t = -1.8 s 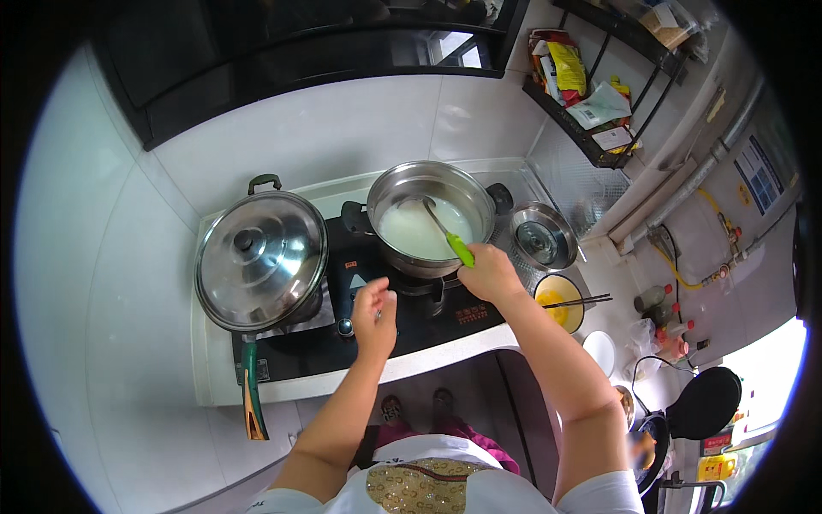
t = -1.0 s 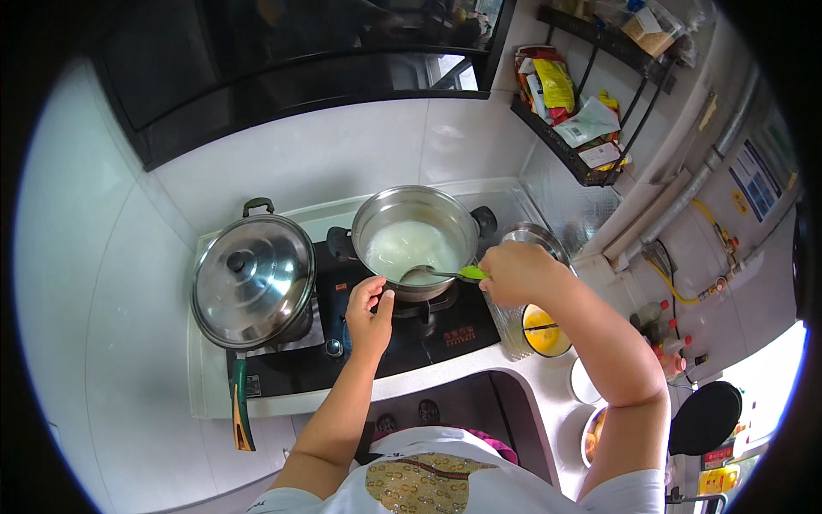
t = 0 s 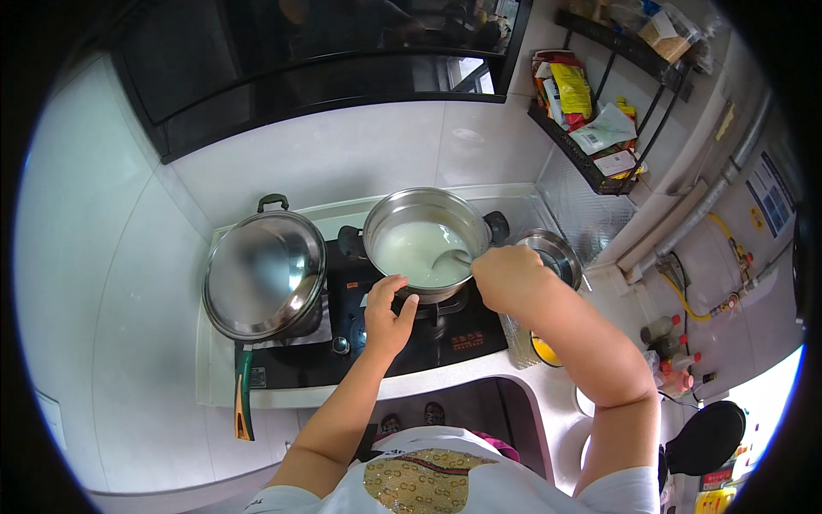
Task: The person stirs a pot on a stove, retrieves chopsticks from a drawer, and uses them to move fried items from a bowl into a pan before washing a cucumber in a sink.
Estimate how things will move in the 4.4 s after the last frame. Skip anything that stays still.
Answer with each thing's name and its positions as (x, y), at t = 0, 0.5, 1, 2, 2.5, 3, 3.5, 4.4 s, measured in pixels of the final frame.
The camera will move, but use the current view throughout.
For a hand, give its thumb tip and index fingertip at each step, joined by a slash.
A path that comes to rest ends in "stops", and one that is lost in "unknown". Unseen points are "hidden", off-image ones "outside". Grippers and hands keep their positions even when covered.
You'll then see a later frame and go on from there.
metal ladle with green handle: (464, 261) (431, 257) (451, 258) (445, 250) (464, 273) (442, 257) (461, 256) (451, 248)
right hand: (497, 288)/(492, 282) (470, 287)/(467, 278) (488, 292)/(485, 281) (472, 285)/(473, 273) (497, 292)/(493, 286) (480, 281)/(474, 275) (493, 288)/(488, 283) (479, 281)/(480, 265)

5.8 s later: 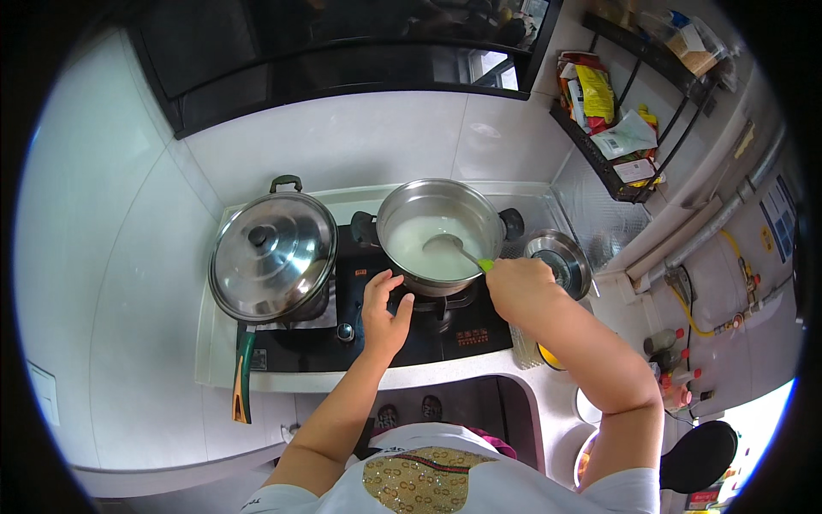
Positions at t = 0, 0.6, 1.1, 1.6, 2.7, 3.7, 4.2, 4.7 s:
metal ladle with green handle: (471, 258) (448, 252) (469, 264) (458, 249) (454, 253) (450, 267) (482, 253) (451, 266)
left hand: (408, 297)/(400, 279) (407, 300)/(397, 284) (413, 301)/(406, 283) (411, 300)/(405, 282) (418, 286)/(385, 256) (433, 290)/(392, 257) (434, 289)/(394, 256) (416, 284)/(379, 258)
right hand: (504, 292)/(506, 289) (483, 289)/(484, 274) (502, 287)/(507, 274) (487, 274)/(484, 252) (485, 282)/(482, 260) (484, 295)/(480, 273) (506, 286)/(506, 274) (490, 287)/(488, 280)

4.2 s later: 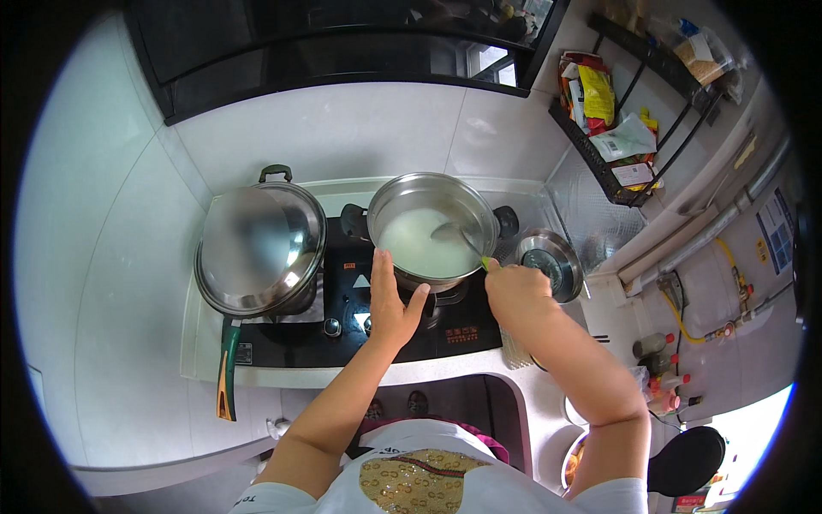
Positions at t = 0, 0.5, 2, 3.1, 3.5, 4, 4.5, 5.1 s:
metal ladle with green handle: (475, 251) (443, 263) (464, 241) (459, 245) (452, 267) (474, 252) (493, 264) (440, 251)
left hand: (425, 287)/(385, 252) (407, 281)/(369, 253) (368, 250)/(354, 227) stops
right hand: (500, 286)/(499, 273) (483, 287)/(481, 279) (477, 284)/(477, 263) (480, 277)/(480, 271) (472, 269)/(484, 283) (513, 291)/(516, 300) (541, 301)/(535, 272) (479, 285)/(465, 265)

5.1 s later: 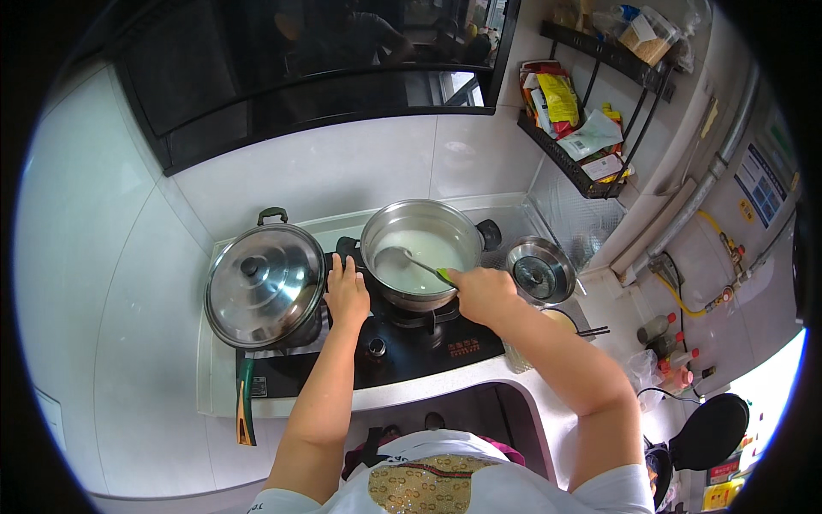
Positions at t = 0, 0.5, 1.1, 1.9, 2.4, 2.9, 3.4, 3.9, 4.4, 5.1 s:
metal ladle with green handle: (430, 269) (460, 260) (425, 269) (457, 278) (432, 263) (443, 269) (436, 287) (448, 257) (445, 287) (443, 261)
right hand: (469, 294)/(455, 278) (488, 290)/(484, 287) (458, 295)/(454, 289) (490, 308)/(487, 303) (460, 299)/(456, 290) (470, 301)/(466, 292) (478, 305)/(473, 301) (464, 293)/(463, 276) (487, 296)/(479, 293) (463, 296)/(458, 273)

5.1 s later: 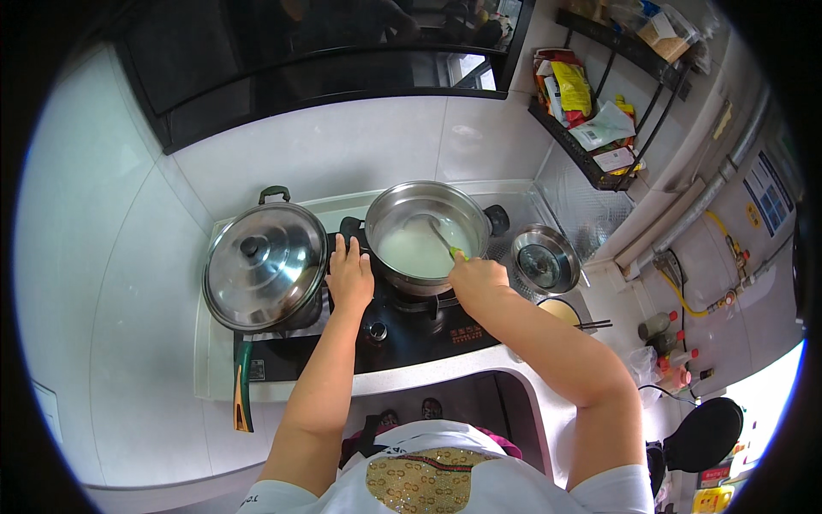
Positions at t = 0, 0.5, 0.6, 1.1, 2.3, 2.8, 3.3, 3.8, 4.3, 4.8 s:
metal ladle with green handle: (447, 245) (454, 271) (445, 272) (456, 241) (465, 250) (448, 272) (473, 241) (474, 251) (462, 265) (466, 261)
right hand: (467, 282)/(462, 258) (495, 293)/(491, 289) (490, 289)/(486, 287) (479, 273)/(478, 259) (484, 283)/(484, 273) (470, 276)/(476, 286) (503, 275)/(505, 283) (503, 292)/(503, 261) (488, 310)/(489, 279) (491, 309)/(494, 279)

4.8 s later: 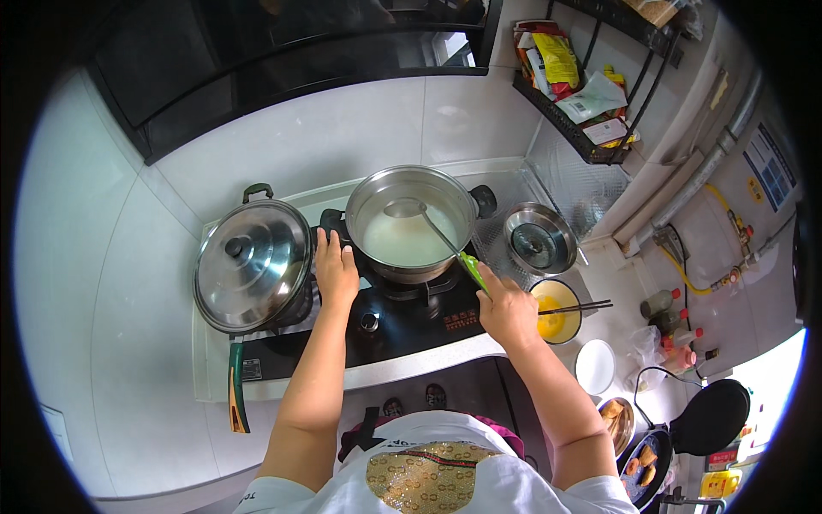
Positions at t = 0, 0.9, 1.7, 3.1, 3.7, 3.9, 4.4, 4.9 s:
pair of wooden chopsticks: (614, 423) (614, 423) (614, 423) (633, 447) (630, 438) (630, 448) (634, 442) (626, 435)
left hand: (346, 248)/(333, 231) (358, 258)/(344, 237) (537, 412)/(555, 384) (610, 413)/(606, 404) (600, 410)/(595, 402) stops
right hand: (482, 295)/(484, 264) (461, 282)/(463, 255) (541, 434)/(555, 424) (638, 454)/(633, 452) (637, 447)/(630, 444) (633, 455)/(629, 452) (627, 450)/(630, 446) (615, 438)/(622, 435)

